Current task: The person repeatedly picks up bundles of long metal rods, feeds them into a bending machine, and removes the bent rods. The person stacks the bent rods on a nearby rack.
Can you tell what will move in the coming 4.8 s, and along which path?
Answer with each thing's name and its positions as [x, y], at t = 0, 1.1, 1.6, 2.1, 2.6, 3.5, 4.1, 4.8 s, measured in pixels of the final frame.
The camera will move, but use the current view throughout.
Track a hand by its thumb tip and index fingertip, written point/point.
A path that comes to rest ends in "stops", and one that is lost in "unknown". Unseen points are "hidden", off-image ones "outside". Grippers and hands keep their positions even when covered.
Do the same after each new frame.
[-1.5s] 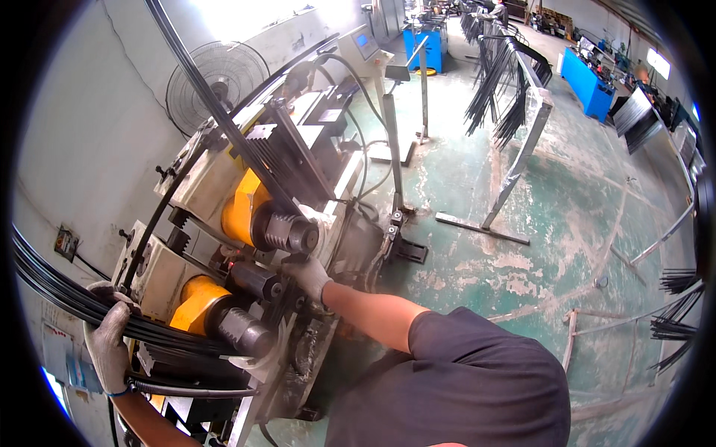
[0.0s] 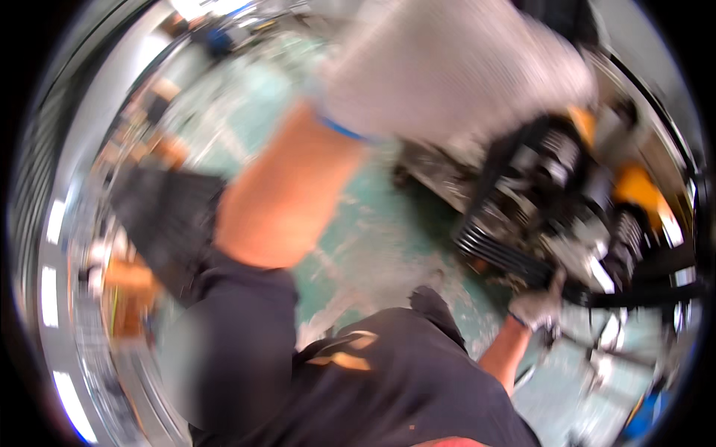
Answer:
bundle of black metal rods: [509, 259] [198, 440] hidden hidden hidden hidden hidden hidden
bundle of black metal rods: hidden hidden hidden hidden hidden [142, 246] [171, 269] [286, 263]
left hand: [595, 45]/[591, 45] outside outside [204, 398]/[207, 395] [178, 330]/[180, 327] [159, 289]/[161, 287] [162, 235]/[164, 236] [229, 227]/[237, 227]
right hand: [560, 267]/[556, 255] [109, 371]/[102, 350] outside [179, 282]/[181, 256] [176, 261]/[183, 243] [173, 256]/[185, 249] [382, 371]/[385, 383] [324, 273]/[324, 267]

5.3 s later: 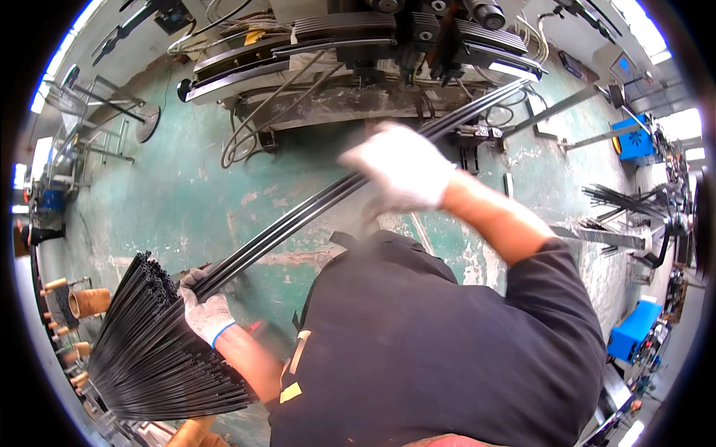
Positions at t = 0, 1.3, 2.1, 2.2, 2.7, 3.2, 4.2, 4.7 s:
bundle of black metal rods: [313, 207] [365, 50] [394, 35] [395, 34] [382, 31] [374, 32] [327, 39] [307, 38]
left hand: [182, 287]/[187, 281] [149, 91]/[159, 84] [240, 40]/[249, 38] [246, 38]/[255, 35] [229, 47]/[240, 42] [221, 45]/[236, 40] [119, 117]/[130, 106] [106, 131]/[116, 125]
right hand: [374, 185]/[371, 159] [469, 51]/[463, 52] [447, 31]/[442, 31] [456, 36]/[449, 38] [457, 31]/[445, 39] [464, 28]/[449, 34] [440, 123]/[435, 133] [413, 176]/[415, 168]

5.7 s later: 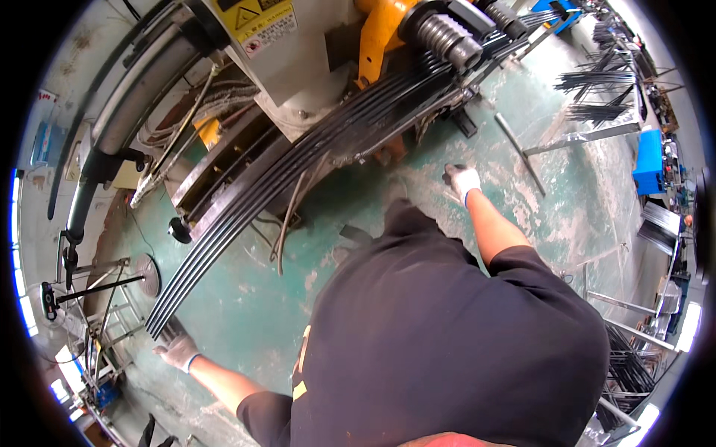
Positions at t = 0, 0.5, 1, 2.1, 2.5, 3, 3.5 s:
bundle of black metal rods: [408, 87] [408, 87] [408, 87] [408, 87] [419, 55] [430, 62] [430, 60]
left hand: [156, 347]/[159, 327] [295, 246]/[301, 233] [308, 204]/[310, 193] [227, 210]/[243, 166] [118, 51]/[143, 55] unknown
right hand: [445, 166]/[444, 172] [449, 146]/[453, 152] [479, 165]/[481, 173] [479, 59]/[472, 53] [462, 27]/[454, 28] [468, 26]/[459, 24] [461, 26]/[457, 23]

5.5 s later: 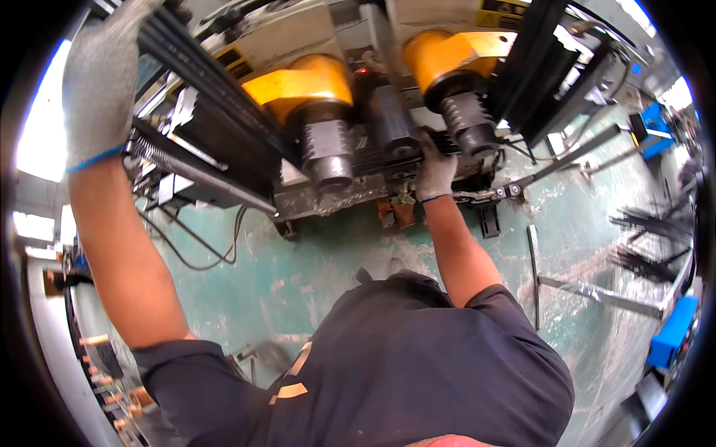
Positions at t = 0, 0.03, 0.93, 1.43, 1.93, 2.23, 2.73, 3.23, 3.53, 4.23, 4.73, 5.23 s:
bundle of black metal rods: [397, 162] [398, 164] [402, 162] [379, 258] outside outside hidden hidden hidden hidden hidden hidden
left hand: [143, 9]/outside [153, 2]/outside outside/[187, 10] [180, 446]/outside outside outside outside outside outside outside outside outside
right hand: [421, 137]/[422, 127] [425, 137]/[426, 127] [423, 145]/[429, 127] [420, 188]/[422, 168] [234, 389]/[224, 379] outside unknown

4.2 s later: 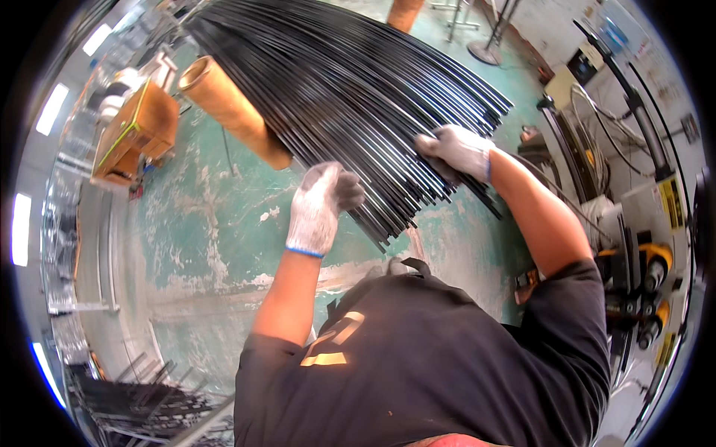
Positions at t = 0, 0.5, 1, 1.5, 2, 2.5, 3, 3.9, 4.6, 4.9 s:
bundle of black metal rods: [347, 84] [367, 119] [409, 103] [500, 194] [612, 287] [629, 274] [632, 281] [624, 273] [630, 257] [625, 239]
left hand: [328, 168]/[339, 167] [347, 125]/[357, 126] [350, 118]/[371, 129] [451, 118]/[467, 126] [617, 199]/[616, 200] [599, 126]/[600, 136] [621, 175]/[622, 185] [618, 173]/[620, 181] [619, 176]/[620, 188] [580, 98]/[584, 109]
right hand: [421, 144]/[440, 167] [483, 244]/[499, 241] [509, 215]/[526, 210] [588, 387]/[593, 382] [606, 344]/[608, 339] [629, 350]/[624, 348] [631, 319]/[628, 316] [606, 336]/[604, 332] [585, 330]/[583, 328] [572, 323]/[566, 323]

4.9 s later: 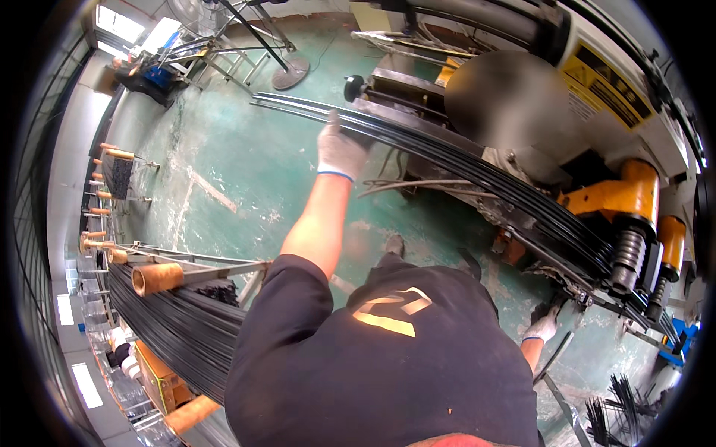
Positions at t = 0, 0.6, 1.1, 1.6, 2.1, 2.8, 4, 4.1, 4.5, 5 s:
bundle of black metal rods: [554, 218] [539, 210] [545, 212] [550, 216] [575, 243] [602, 255] [602, 255] [602, 255] [602, 255] [628, 271]
left hand: [331, 111]/[355, 108] [270, 97]/[263, 94] [266, 94]/[262, 91] [265, 92]/[266, 89] [264, 89]/[270, 87] [277, 126]/[293, 131] [406, 197]/[411, 198] [407, 192]/[412, 188] [428, 139]/[444, 134] outside
right hand: [556, 306]/[552, 304] [514, 316]/[506, 318] [513, 320]/[505, 321] [513, 320]/[506, 319] [502, 324]/[495, 324] [522, 290]/[516, 292] [557, 306]/[551, 306] [572, 300]/[567, 300] [622, 302]/[620, 295] [628, 286]/[627, 275]

